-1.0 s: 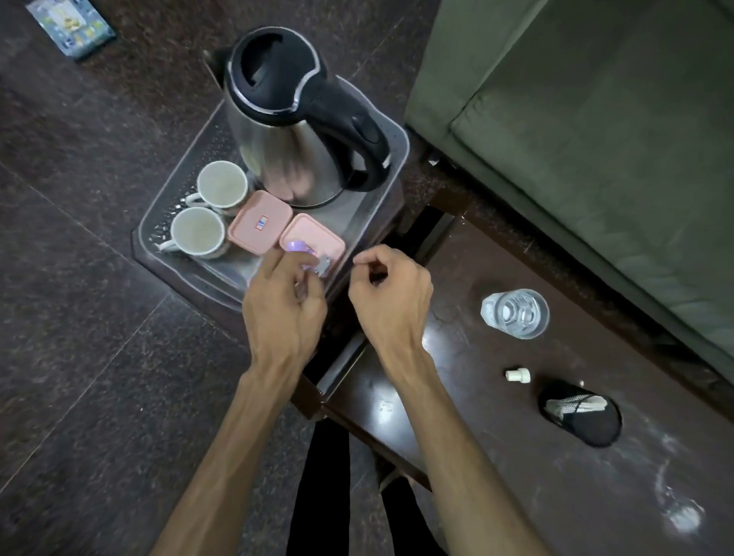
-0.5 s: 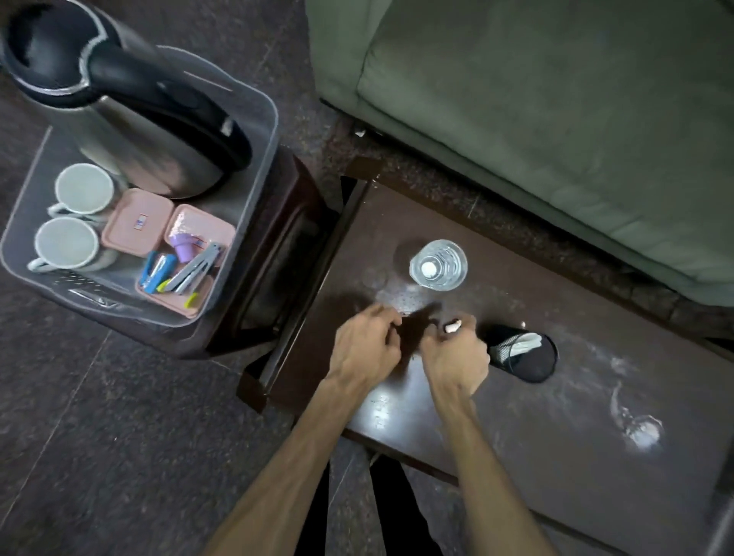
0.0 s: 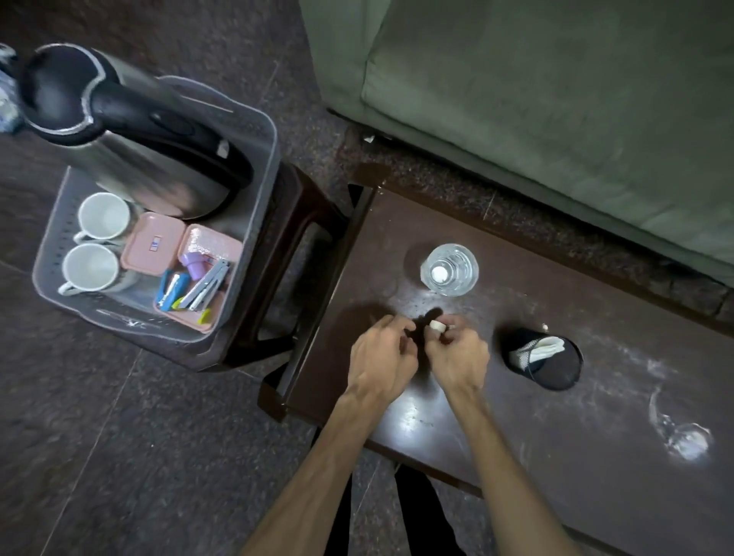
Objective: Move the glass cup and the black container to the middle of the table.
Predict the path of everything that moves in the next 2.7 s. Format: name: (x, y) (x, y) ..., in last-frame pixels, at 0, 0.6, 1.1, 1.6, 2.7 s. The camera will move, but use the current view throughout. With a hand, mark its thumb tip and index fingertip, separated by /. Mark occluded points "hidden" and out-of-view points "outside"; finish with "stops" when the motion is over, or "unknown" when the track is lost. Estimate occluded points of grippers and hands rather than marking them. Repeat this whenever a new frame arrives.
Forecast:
small white eraser-like item: (437, 327) (167, 243) (157, 261) (175, 263) (175, 263)
clear glass cup: (450, 271) (450, 271) (450, 271) (450, 271) (463, 333)
black cylindrical container: (544, 359) (544, 359) (544, 359) (544, 359) (511, 351)
left hand: (407, 338)/(414, 326) (168, 266)/(167, 249) (162, 270)/(139, 255) (422, 312)/(403, 264) (477, 362)/(458, 315)
right hand: (433, 327)/(434, 328) (165, 249)/(184, 247) (175, 259)/(185, 254) (444, 351)/(450, 336) (497, 375)/(544, 334)

